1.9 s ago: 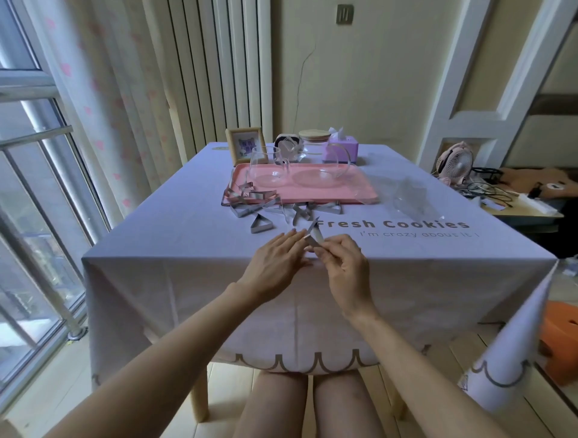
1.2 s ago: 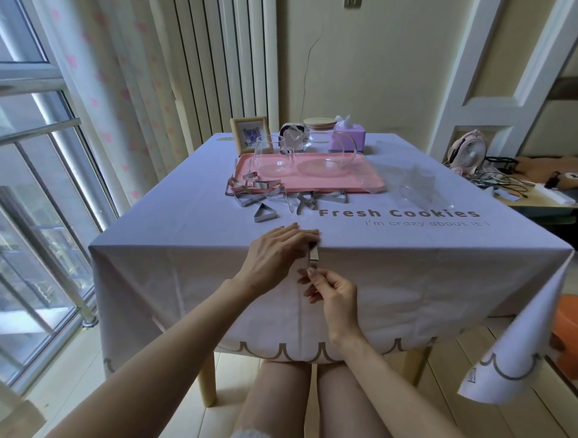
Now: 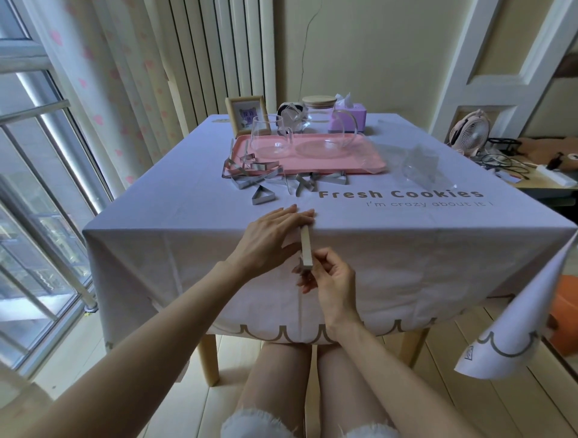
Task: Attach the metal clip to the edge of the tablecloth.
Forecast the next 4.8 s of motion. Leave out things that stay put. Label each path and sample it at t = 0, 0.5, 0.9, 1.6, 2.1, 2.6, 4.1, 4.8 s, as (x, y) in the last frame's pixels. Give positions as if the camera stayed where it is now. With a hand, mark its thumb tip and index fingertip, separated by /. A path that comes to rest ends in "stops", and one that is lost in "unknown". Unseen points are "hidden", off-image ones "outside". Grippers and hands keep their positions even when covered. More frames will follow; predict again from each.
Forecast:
metal tablecloth clip: (306, 248) (309, 245) (310, 247) (312, 237) (310, 232) (309, 223) stops
metal tablecloth clip: (263, 196) (263, 196) (263, 196) (263, 196) (263, 196) (263, 196) (249, 195) (245, 175)
left hand: (301, 244)/(310, 220) (301, 234)/(307, 222) (302, 233)/(308, 220) (316, 248)/(311, 217) (313, 245)/(310, 216) (311, 233)/(307, 218) (241, 199)/(239, 202) (237, 208)/(245, 192)
right hand: (309, 256)/(302, 260) (310, 249)/(307, 256) (309, 251)/(305, 256) (322, 244)/(319, 249) (302, 251)/(314, 219) (304, 242)/(316, 219) (249, 200)/(251, 203) (230, 179)/(233, 188)

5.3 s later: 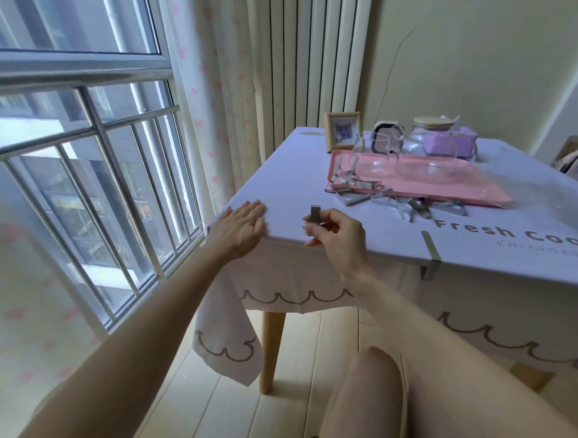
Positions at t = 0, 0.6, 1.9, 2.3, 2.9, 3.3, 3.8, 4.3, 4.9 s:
metal tablecloth clip: (315, 215) (257, 233) (256, 245) (254, 243) (254, 245) (255, 247) (256, 245) (257, 237) (260, 231)
left hand: (261, 216)/(264, 202) (259, 235)/(262, 214) (259, 246)/(267, 220) (261, 255)/(267, 217) (260, 258)/(267, 222) (260, 257)/(268, 220) (261, 253)/(265, 218) (263, 252)/(257, 216) (260, 244)/(255, 222)
right hand: (307, 225)/(306, 220) (246, 251)/(252, 242) (261, 263)/(255, 249) (258, 241)/(255, 247) (258, 253)/(258, 261) (256, 248)/(260, 260) (256, 246)/(257, 253) (254, 255)/(267, 229) (254, 252)/(273, 231)

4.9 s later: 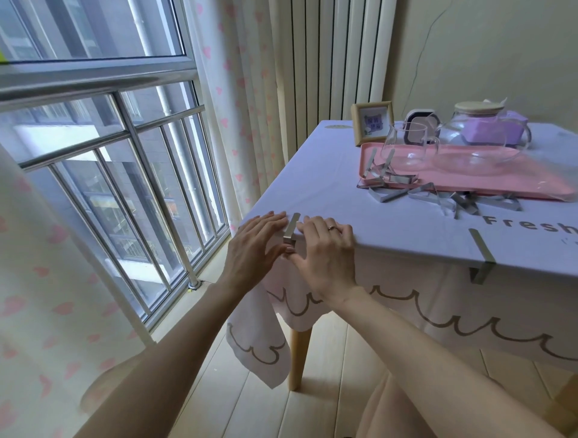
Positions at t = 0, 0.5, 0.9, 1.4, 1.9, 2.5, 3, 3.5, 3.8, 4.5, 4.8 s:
metal tablecloth clip: (389, 194) (389, 194) (389, 194) (389, 197) (438, 215) (496, 227) outside outside outside outside outside
left hand: (291, 243)/(285, 221) (289, 239)/(282, 223) (296, 235)/(285, 224) (383, 246)/(376, 224) (409, 233)/(395, 222) (484, 224)/(475, 221) outside outside outside outside outside
right hand: (285, 251)/(304, 230) (291, 246)/(307, 231) (291, 244)/(304, 231) (380, 209)/(381, 191) (442, 213)/(438, 217) (497, 243)/(487, 214) outside outside outside outside outside

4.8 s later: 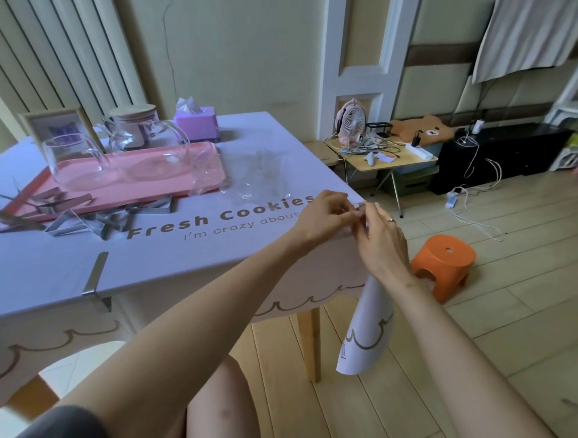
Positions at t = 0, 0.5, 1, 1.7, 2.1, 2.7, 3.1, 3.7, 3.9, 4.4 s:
metal tablecloth clip: (358, 210) (354, 216) (354, 228) (352, 241) (352, 242) (358, 245) (363, 245) (351, 244) stops
left hand: (361, 212)/(354, 221) (340, 217)/(343, 206) (339, 221)/(344, 214) (338, 235)/(345, 219) (333, 240)/(343, 219) (332, 240)/(342, 218) (334, 240)/(344, 222) (335, 239)/(342, 214) (336, 240)/(339, 219) (358, 254)/(343, 221)
right hand: (356, 218)/(358, 219) (361, 220)/(364, 218) (356, 247)/(363, 223) (366, 246)/(357, 235) (361, 244)/(358, 242) (367, 242)/(359, 243) (353, 251)/(352, 244) (354, 262)/(350, 258) (350, 257)/(347, 256) (353, 257)/(359, 256)

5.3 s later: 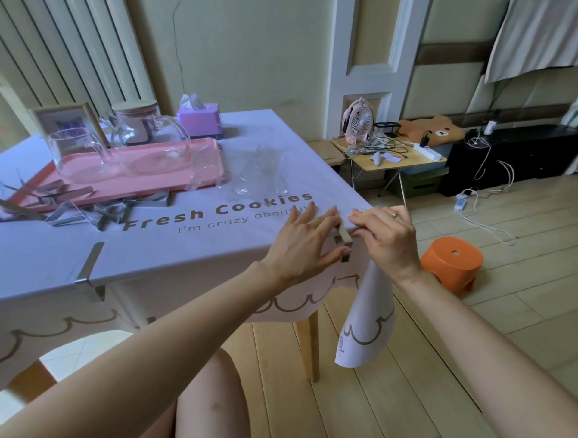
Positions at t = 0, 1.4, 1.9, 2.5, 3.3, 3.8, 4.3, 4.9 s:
metal tablecloth clip: (344, 238) (343, 228) (342, 226) (335, 219) stops
left hand: (351, 247)/(337, 221) (349, 236)/(333, 207) (339, 238)/(325, 226) (319, 234)/(317, 203) (316, 235)/(318, 202) (264, 214)/(267, 200) (68, 218)/(63, 206) (50, 225)/(54, 223)
right hand: (355, 225)/(353, 219) (363, 227)/(361, 214) (362, 231)/(363, 213) (336, 242)/(346, 215) (334, 239)/(339, 213) (289, 221)/(284, 206) (134, 216)/(125, 200) (137, 196)/(125, 195)

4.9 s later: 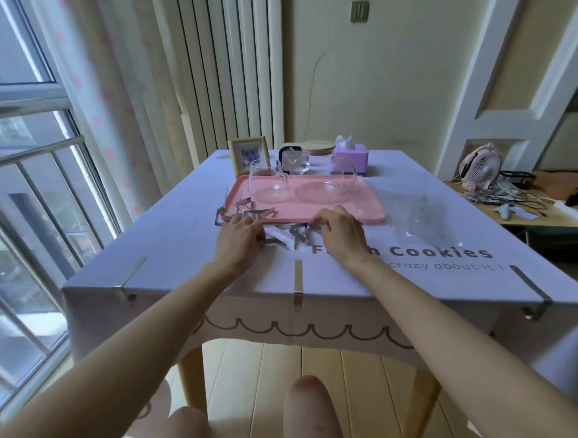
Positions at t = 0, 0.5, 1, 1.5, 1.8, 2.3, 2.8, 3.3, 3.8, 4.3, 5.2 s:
metal tablecloth clip: (269, 237) (248, 216) (235, 203) (180, 200) (184, 186) (194, 202) (212, 195) stops
metal tablecloth clip: (316, 227) (309, 227) (293, 198) (192, 190) (195, 198) (201, 212) (207, 213) stops
metal tablecloth clip: (301, 234) (290, 234) (282, 204) (242, 197) (222, 193) (195, 189) (194, 177) (174, 190) (185, 186) (176, 162) (172, 168)
left hand: (259, 236)/(259, 235) (240, 219)/(235, 215) (236, 205)/(241, 222) (166, 192)/(167, 203) (176, 183)/(170, 194) (172, 193)/(188, 188) (177, 187)/(187, 184) (189, 185)/(198, 189) (195, 180)/(213, 176) (202, 180)/(218, 186) (184, 204)/(214, 180)
right hand: (328, 225)/(314, 222) (299, 231)/(304, 228) (291, 210)/(292, 210) (186, 190)/(188, 192) (192, 189)/(191, 190) (195, 194)/(195, 188) (196, 194)/(191, 178) (171, 199)/(171, 188) (177, 200)/(171, 182) (171, 155)/(177, 168) (166, 177)/(163, 159)

